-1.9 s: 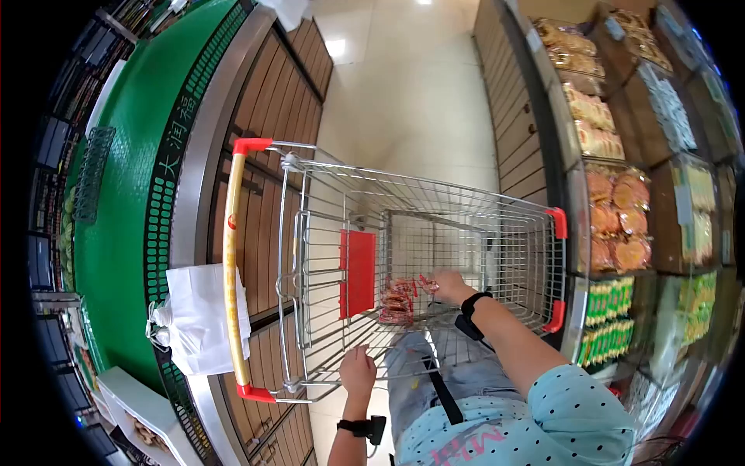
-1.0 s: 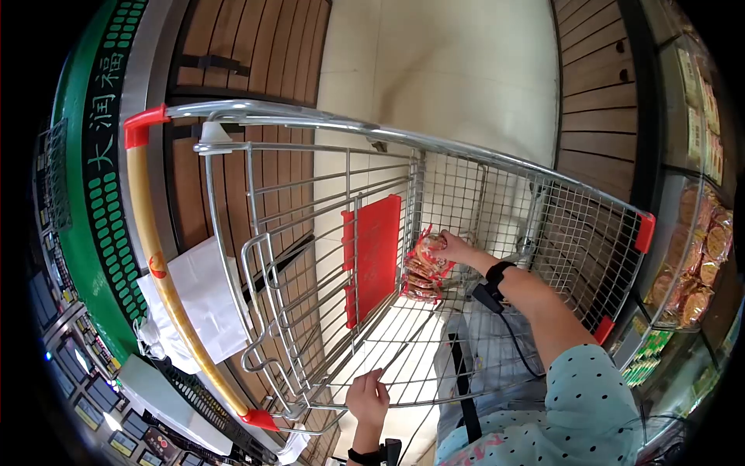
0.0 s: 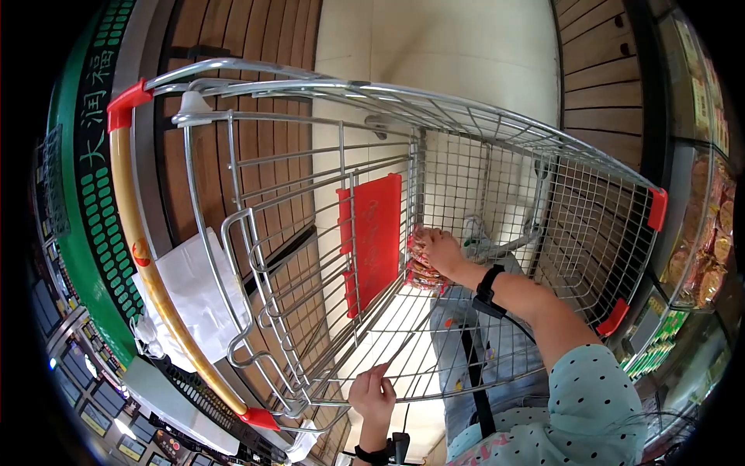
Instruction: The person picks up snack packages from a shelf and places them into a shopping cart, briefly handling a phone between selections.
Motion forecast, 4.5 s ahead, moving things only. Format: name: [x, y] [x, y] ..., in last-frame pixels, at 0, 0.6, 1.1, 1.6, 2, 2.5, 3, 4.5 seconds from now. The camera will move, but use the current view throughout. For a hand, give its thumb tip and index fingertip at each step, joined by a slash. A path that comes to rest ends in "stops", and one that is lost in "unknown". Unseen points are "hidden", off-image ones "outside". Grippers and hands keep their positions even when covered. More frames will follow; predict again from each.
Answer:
bunch of red snack packets: hidden hidden hidden hidden [579, 426] [579, 426] [580, 416] [416, 436]
left hand: [380, 379]/[384, 368] [379, 378]/[384, 369] [386, 380]/[391, 372] [395, 386]/[392, 378] [405, 393]/[401, 381] [446, 409]/[452, 399] [578, 448]/[588, 444] [411, 452]/[409, 434]
right hand: [428, 255]/[425, 229] [443, 244]/[418, 227] [432, 264]/[420, 234] [425, 299]/[416, 280] [516, 424]/[530, 413] [568, 454]/[578, 454] [576, 421]/[586, 417] [414, 465]/[430, 432]

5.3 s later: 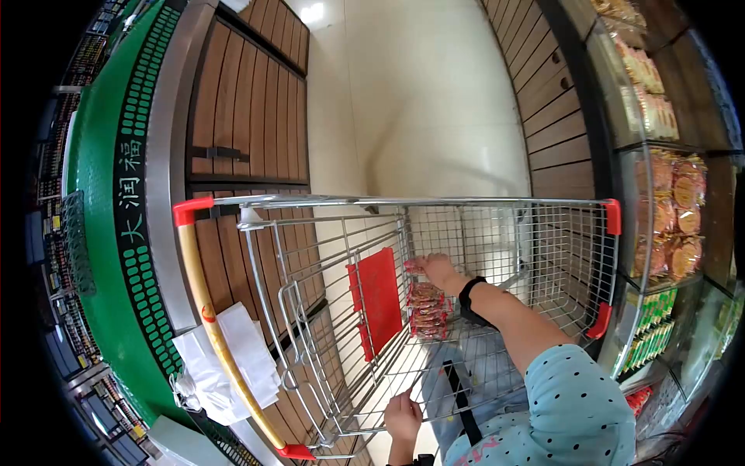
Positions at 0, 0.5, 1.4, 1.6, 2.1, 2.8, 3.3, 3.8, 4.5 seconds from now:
bunch of red snack packets: [418, 268] [420, 286] [427, 292] [427, 292] [427, 292] [427, 292] hidden hidden hidden
bunch of red snack packets: [586, 435] [586, 435] [586, 435] [586, 435] [586, 435] [586, 436] outside outside [440, 400]
left hand: [410, 401]/[411, 391] [415, 401]/[415, 393] [427, 419]/[428, 413] [427, 411]/[429, 406] [418, 395]/[415, 389] [440, 394]/[442, 390] [486, 448]/[497, 441] outside [424, 428]/[395, 406]
right hand: [428, 271]/[420, 258] [428, 291]/[415, 278] [484, 415]/[489, 400] [524, 440]/[541, 433] [585, 450]/[595, 448] [580, 445]/[595, 439] outside outside [442, 422]/[448, 381]

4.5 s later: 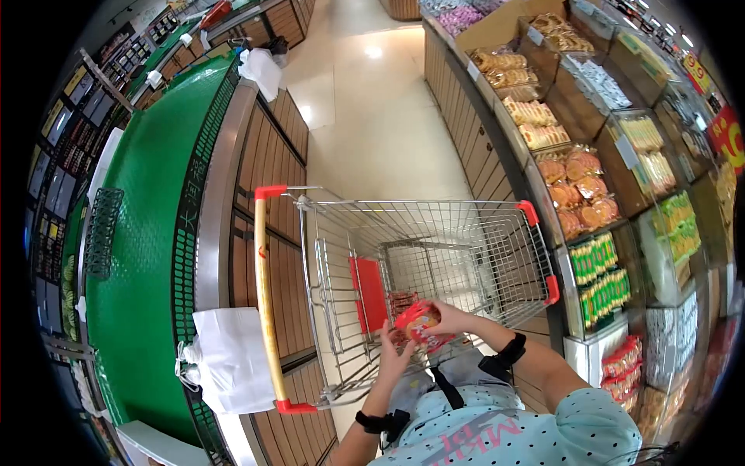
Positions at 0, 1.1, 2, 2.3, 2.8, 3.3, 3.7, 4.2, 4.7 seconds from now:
bunch of red snack packets: [421, 325] [395, 286] [402, 289] [402, 289] [402, 289] [402, 289] [402, 289] hidden hidden
bunch of red snack packets: [615, 366] [615, 366] [615, 366] [615, 366] [615, 366] [615, 366] [615, 366] [618, 363] [618, 348]
left hand: [412, 341]/[388, 321] [393, 351]/[384, 334] [403, 352]/[395, 335] [414, 361]/[413, 346] [412, 360]/[413, 352] [410, 359]/[414, 353] [409, 360]/[409, 356] [426, 371]/[424, 367] [473, 373]/[474, 359]
right hand: [424, 332]/[423, 305] [391, 287]/[390, 271] [439, 292]/[442, 289] [448, 323]/[445, 315] unknown

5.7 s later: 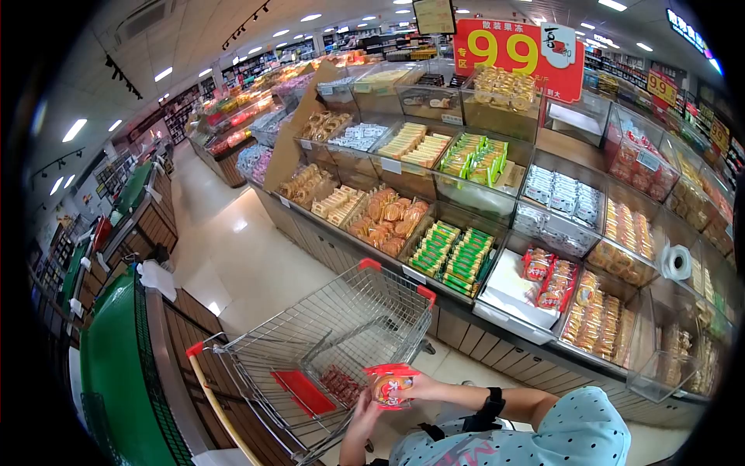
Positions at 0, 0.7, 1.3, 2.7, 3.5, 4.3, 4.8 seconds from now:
bunch of red snack packets: [392, 386] [341, 386] [330, 366] [318, 372] stops
left hand: [373, 398]/[369, 386] [332, 382]/[323, 379] [331, 402]/[323, 402] [325, 410]/[322, 409] [337, 407]/[337, 410] [348, 412]/[345, 409] [389, 410]/[370, 408]
right hand: [391, 397]/[385, 373] [334, 389]/[335, 370] [323, 364]/[327, 352] [314, 368]/[304, 359] [374, 386]/[372, 377] [521, 331]/[524, 318] [551, 303]/[565, 274]

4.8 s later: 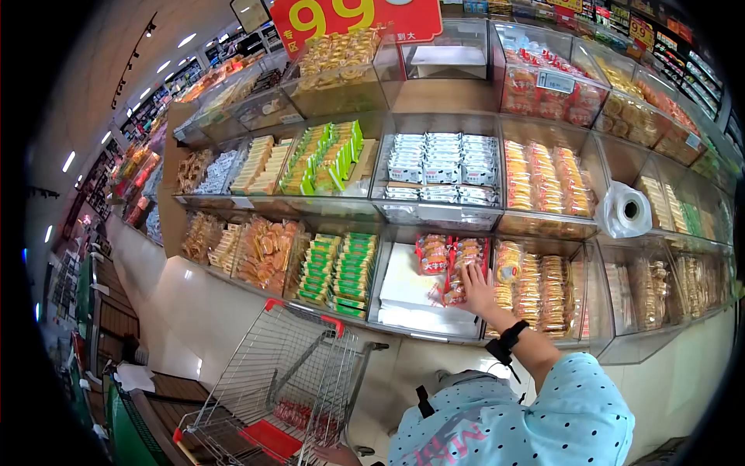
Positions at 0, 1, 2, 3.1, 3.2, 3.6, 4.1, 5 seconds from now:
bunch of red snack packets: [455, 289] [335, 372] [275, 441] [267, 403] [269, 404] stops
left hand: [336, 443]/[318, 445] [308, 398]/[322, 387] [262, 453]/[246, 443] [286, 450]/[283, 446] [283, 449]/[280, 446] [278, 449]/[276, 445] [284, 450]/[280, 446] [291, 448]/[293, 450]
right hand: [457, 306]/[465, 268] [326, 398]/[320, 359] [251, 444]/[261, 433] [256, 403]/[252, 399] [256, 402]/[253, 399] [265, 412]/[256, 403] [269, 409]/[260, 404] [319, 403]/[320, 399]

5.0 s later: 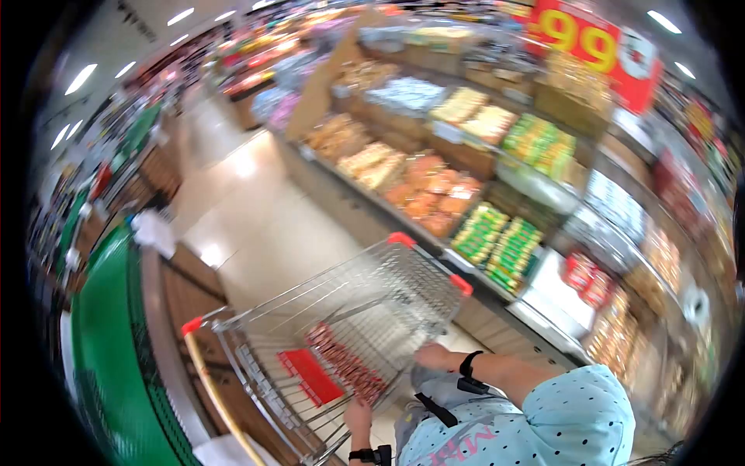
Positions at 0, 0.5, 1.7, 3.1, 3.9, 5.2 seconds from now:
bunch of red snack packets: [579, 271] [579, 271] [577, 270] [379, 395] [377, 370] [366, 376]
left hand: [363, 400]/[360, 403] [367, 404]/[364, 402] [449, 331]/[448, 325] [378, 400]/[341, 389] [344, 408]/[333, 401] [404, 465]/[399, 454]
right hand: [416, 361]/[417, 357] [481, 347]/[478, 336] [575, 279]/[580, 257] [386, 397]/[373, 377] [379, 369]/[369, 362] [412, 360]/[409, 351]

